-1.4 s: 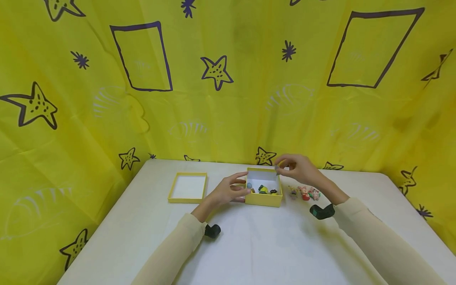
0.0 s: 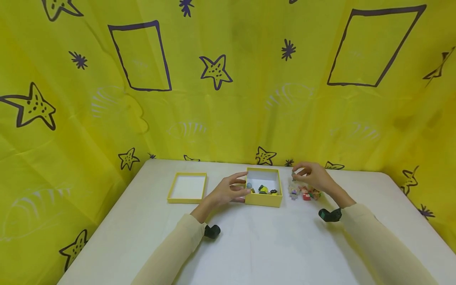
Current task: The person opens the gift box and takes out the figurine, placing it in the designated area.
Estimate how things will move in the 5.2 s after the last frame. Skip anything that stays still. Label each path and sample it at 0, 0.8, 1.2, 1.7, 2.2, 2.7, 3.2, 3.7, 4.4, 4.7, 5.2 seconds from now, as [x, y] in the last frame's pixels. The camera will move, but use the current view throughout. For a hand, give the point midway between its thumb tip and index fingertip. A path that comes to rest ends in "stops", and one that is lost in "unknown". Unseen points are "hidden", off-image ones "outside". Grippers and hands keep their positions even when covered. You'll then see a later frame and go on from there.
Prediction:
right hand: [297, 175] [295, 180] [294, 180] [295, 179] [296, 179] [295, 178] [290, 174] [282, 174] [265, 178] [259, 181] [256, 183]

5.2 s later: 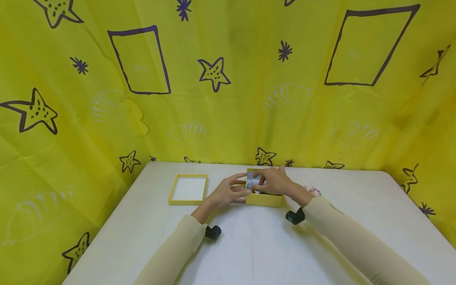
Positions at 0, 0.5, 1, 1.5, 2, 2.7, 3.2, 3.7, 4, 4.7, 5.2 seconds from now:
small light blue figurine: [249, 187] [249, 187] [249, 187] [250, 186] [251, 185] [252, 183] [256, 180] [263, 175] [264, 172] [267, 171] [274, 170]
right hand: [256, 184] [254, 185] [252, 186] [252, 187] [252, 187] [254, 186] [259, 182] [265, 176] [267, 173] [270, 173] [276, 171]

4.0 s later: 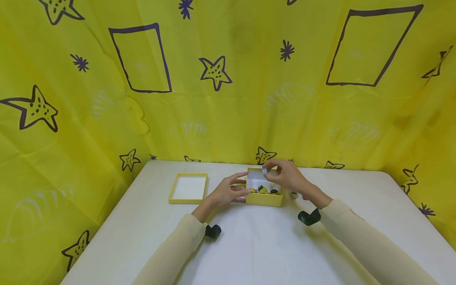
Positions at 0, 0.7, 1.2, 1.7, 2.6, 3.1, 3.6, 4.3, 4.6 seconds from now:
small light blue figurine: [264, 172] [268, 171] [274, 170] [285, 169] [297, 173] [296, 178] stops
right hand: [268, 173] [271, 172] [277, 171] [289, 170] [301, 175] [299, 180] stops

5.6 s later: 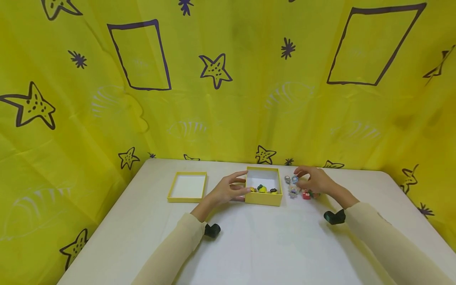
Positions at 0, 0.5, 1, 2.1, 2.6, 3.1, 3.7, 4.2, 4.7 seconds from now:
right hand: [299, 181] [297, 179] [296, 176] [289, 172] [281, 174] [272, 181] [268, 186] [267, 188] [267, 191]

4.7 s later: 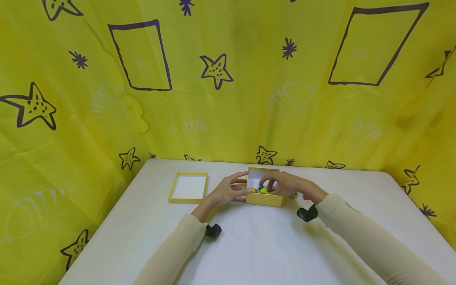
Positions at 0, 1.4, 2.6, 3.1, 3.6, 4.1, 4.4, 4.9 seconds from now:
yellow and green minion figurine: [264, 190] [265, 186] [268, 177] [274, 176] [283, 179] [293, 186] [296, 192] [298, 202]
right hand: [268, 192] [268, 187] [273, 179] [279, 178] [289, 180] [298, 188] [301, 194] [304, 204]

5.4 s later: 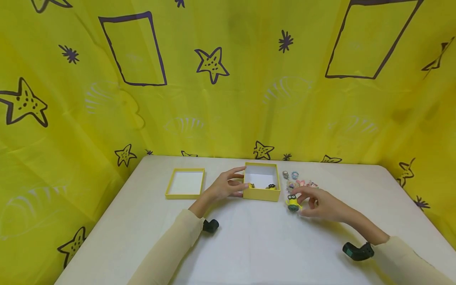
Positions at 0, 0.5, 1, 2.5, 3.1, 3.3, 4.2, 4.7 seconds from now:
right hand: [299, 205] [298, 206] [298, 206] [300, 196] [294, 183] [292, 179] [279, 173] [271, 176]

